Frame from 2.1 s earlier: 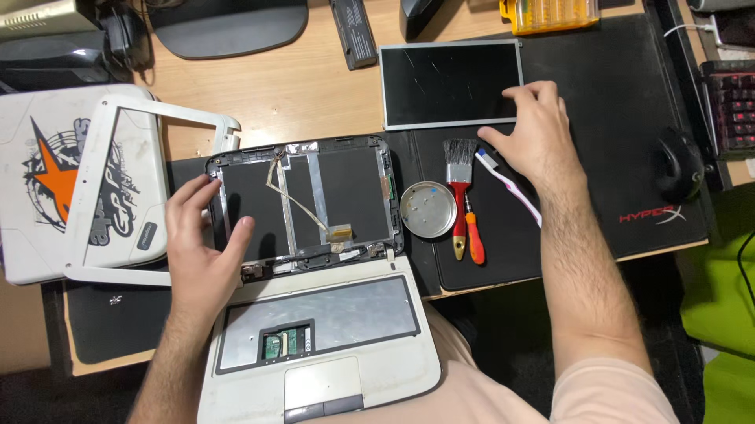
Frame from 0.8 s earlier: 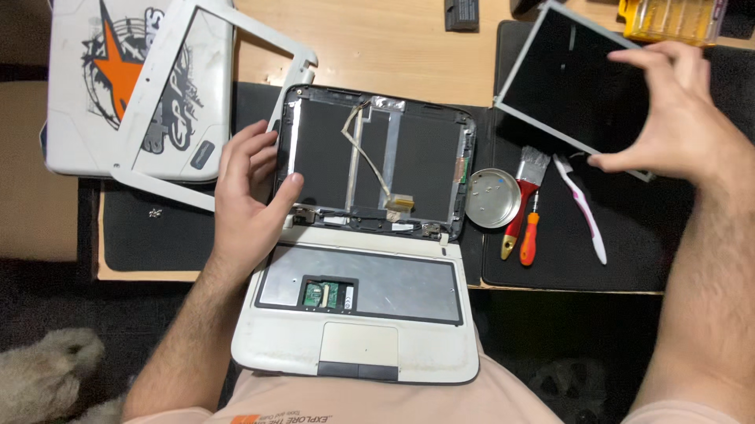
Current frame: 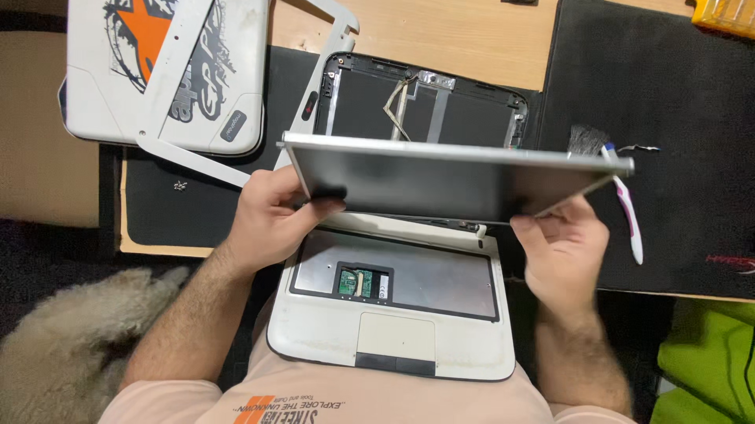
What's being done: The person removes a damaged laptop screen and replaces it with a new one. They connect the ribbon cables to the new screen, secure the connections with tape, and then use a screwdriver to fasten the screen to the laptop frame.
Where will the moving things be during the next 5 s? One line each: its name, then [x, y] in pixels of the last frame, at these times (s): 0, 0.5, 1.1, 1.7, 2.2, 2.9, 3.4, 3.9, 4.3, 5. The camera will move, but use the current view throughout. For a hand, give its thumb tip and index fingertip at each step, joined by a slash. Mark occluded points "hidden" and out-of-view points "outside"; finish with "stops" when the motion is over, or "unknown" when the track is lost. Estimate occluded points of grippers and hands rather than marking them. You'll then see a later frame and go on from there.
laptop LCD screen panel: [448, 179] [429, 228] [396, 250] [406, 275] [396, 276] [395, 281] [389, 281] stops
display ribbon cable: [394, 119] [394, 119] [394, 119] [394, 119] [394, 119] [394, 119] [392, 170] stops
left hand: [334, 204]/[336, 191] [338, 205]/[342, 199] [305, 243]/[317, 234] [314, 282]/[333, 261] [300, 272]/[334, 278] [377, 358]/[398, 248] [393, 315]/[396, 239] [381, 360]/[390, 255] [383, 358]/[382, 246] [381, 348]/[402, 232]
right hand: [518, 222]/[543, 184] [502, 243]/[502, 243] [484, 268]/[481, 268] [491, 288]/[478, 277] [480, 277]/[454, 275] [488, 280]/[457, 269] [434, 225]/[437, 220] [435, 232]/[430, 227] [435, 234]/[437, 233] [437, 214]/[442, 219]

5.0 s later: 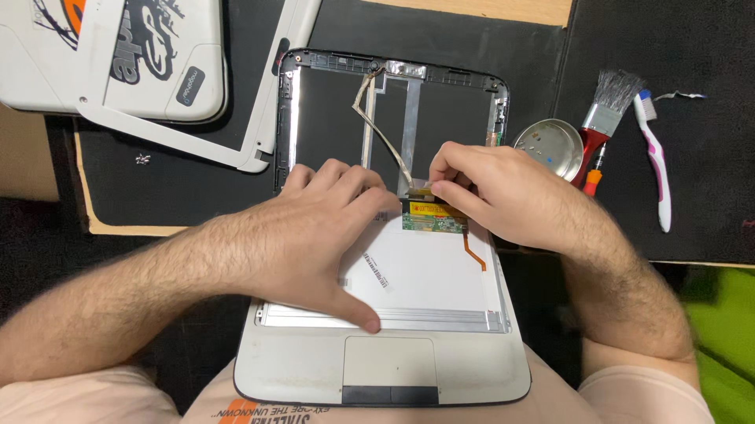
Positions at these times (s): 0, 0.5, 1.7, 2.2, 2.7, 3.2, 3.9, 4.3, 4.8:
laptop LCD screen panel: [382, 266] [381, 261] [390, 282] [389, 274] [387, 276] [388, 279] [391, 263] stops
open white disassembled laptop: [387, 219] [387, 219] [387, 219] [387, 219] [388, 223] [388, 217] [382, 198] stops
display ribbon cable: [383, 140] [382, 136] [391, 142] [396, 135] [384, 145] [384, 145] [384, 145] [397, 130] [392, 134]
left hand: [374, 337]/[398, 207] [402, 197]/[377, 195] [371, 370]/[398, 220] [364, 353]/[388, 232] [363, 351]/[391, 235] [362, 360]/[393, 239] [369, 339]/[394, 230] [369, 341]/[388, 235] [367, 340]/[387, 236]
right hand: [437, 185]/[444, 190] [433, 181]/[436, 186] [436, 217]/[437, 219] [429, 225]/[433, 219] [424, 96]/[426, 56] [449, 94]/[460, 76] [481, 116]/[483, 116] [440, 205]/[442, 200] [441, 210]/[444, 204]

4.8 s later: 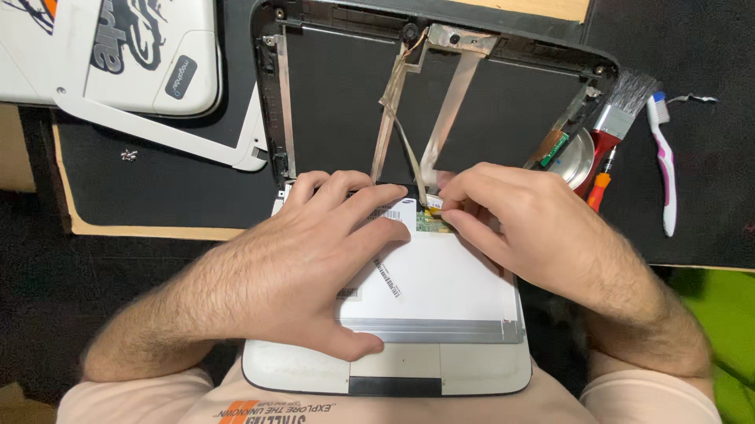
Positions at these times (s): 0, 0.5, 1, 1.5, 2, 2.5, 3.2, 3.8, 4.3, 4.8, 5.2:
laptop LCD screen panel: [396, 271] [395, 288] [393, 294] [393, 285] [394, 275] [393, 268] stops
display ribbon cable: [402, 135] [403, 139] [420, 140] [406, 136] [406, 135] [404, 132] [404, 133] [406, 133] [407, 137] [415, 136] [405, 137]
left hand: [372, 351]/[395, 243] [361, 370]/[394, 261] [362, 375]/[393, 265] [365, 393]/[391, 261] [356, 360]/[390, 264] [356, 352]/[381, 260] [353, 351]/[381, 257] [355, 351]/[383, 255] [357, 353]/[384, 259] [354, 355]/[386, 262] [354, 352]/[390, 261]
right hand: [449, 216]/[453, 210] [444, 217]/[449, 214] [437, 230]/[443, 230] [438, 226]/[437, 228] [444, 214]/[445, 219] [434, 212]/[434, 209] [439, 208]/[452, 203] [447, 205]/[459, 203] [450, 207]/[460, 203] [451, 210]/[455, 213] [442, 211]/[452, 209]

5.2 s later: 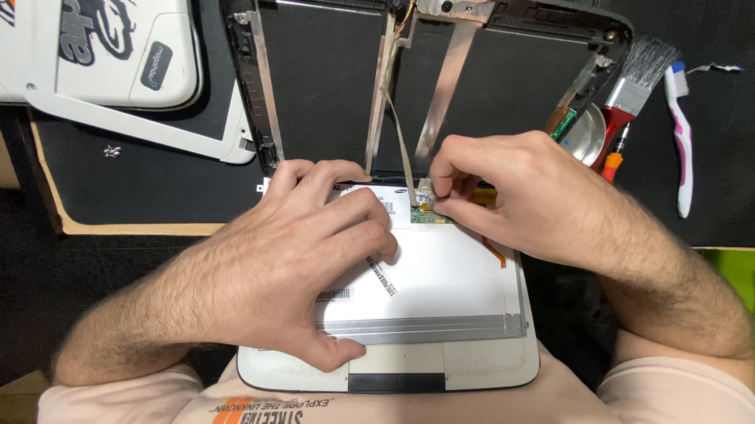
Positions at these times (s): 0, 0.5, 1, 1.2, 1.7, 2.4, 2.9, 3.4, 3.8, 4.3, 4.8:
laptop LCD screen panel: [394, 264] [393, 263] [397, 268] [396, 267] [395, 264] [395, 265] [393, 296] [397, 283] [392, 267] [397, 273] [394, 276]
display ribbon cable: [396, 122] [409, 115] [414, 119] [407, 121] [406, 120] stops
left hand: [351, 351]/[384, 256] [348, 352]/[380, 255] [349, 354]/[384, 259] [348, 353]/[384, 259] [349, 352]/[384, 258] [351, 356]/[381, 258] [341, 386]/[380, 288] [358, 378]/[376, 271] [365, 48]/outside [397, 63]/outside [440, 191]/[442, 143]
right hand: [440, 201]/[450, 198] [453, 192]/[459, 206] [442, 204]/[474, 207] [440, 205]/[438, 205] [428, 202]/[432, 199] [466, 223]/[473, 180] [543, 303]/[511, 250] [518, 300]/[521, 199] [510, 299]/[513, 197] [516, 305]/[511, 195] [517, 293]/[522, 209]

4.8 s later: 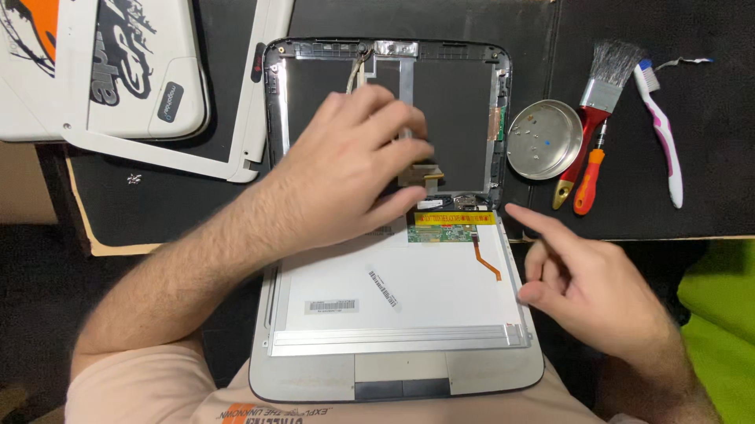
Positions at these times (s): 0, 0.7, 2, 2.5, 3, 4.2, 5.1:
laptop LCD screen panel: [393, 280] [397, 268] [387, 303] [373, 287] [372, 271] [372, 249] [380, 235]
display ribbon cable: [383, 130] [382, 125] [386, 128] [387, 122] [373, 122] [361, 101] [361, 96]
left hand: [424, 194]/[423, 151] [428, 187]/[427, 198] [430, 206]/[424, 219] [435, 208]/[419, 202] [397, 204]/[424, 205] [405, 179]/[407, 178] [406, 176]/[412, 177]
right hand: [511, 290]/[511, 210] [476, 352]/[450, 228] [489, 382]/[462, 281] [471, 370]/[445, 269] [465, 346]/[441, 254] [446, 192]/[435, 183] [450, 190]/[450, 182]

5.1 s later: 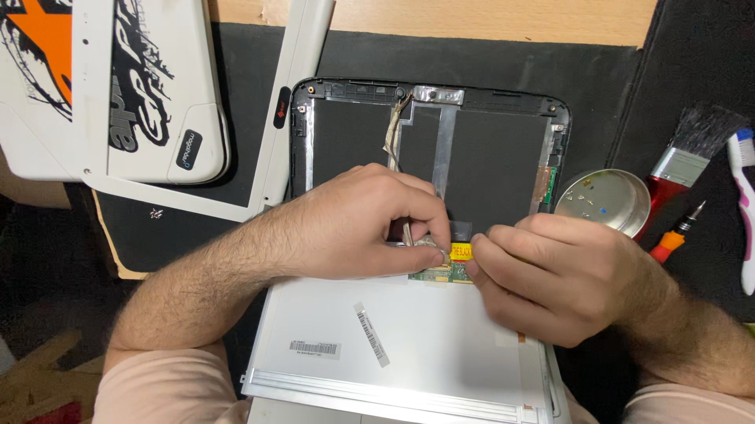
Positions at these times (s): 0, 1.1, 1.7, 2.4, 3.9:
left hand: [435, 256]/[441, 258] [430, 254]/[433, 257] [427, 252]/[437, 261] [430, 249]/[435, 261] [422, 247]/[402, 259]
right hand: [482, 292]/[484, 271] [482, 289]/[479, 271] [480, 283]/[481, 268] [474, 278]/[481, 269] [466, 282]/[468, 273]

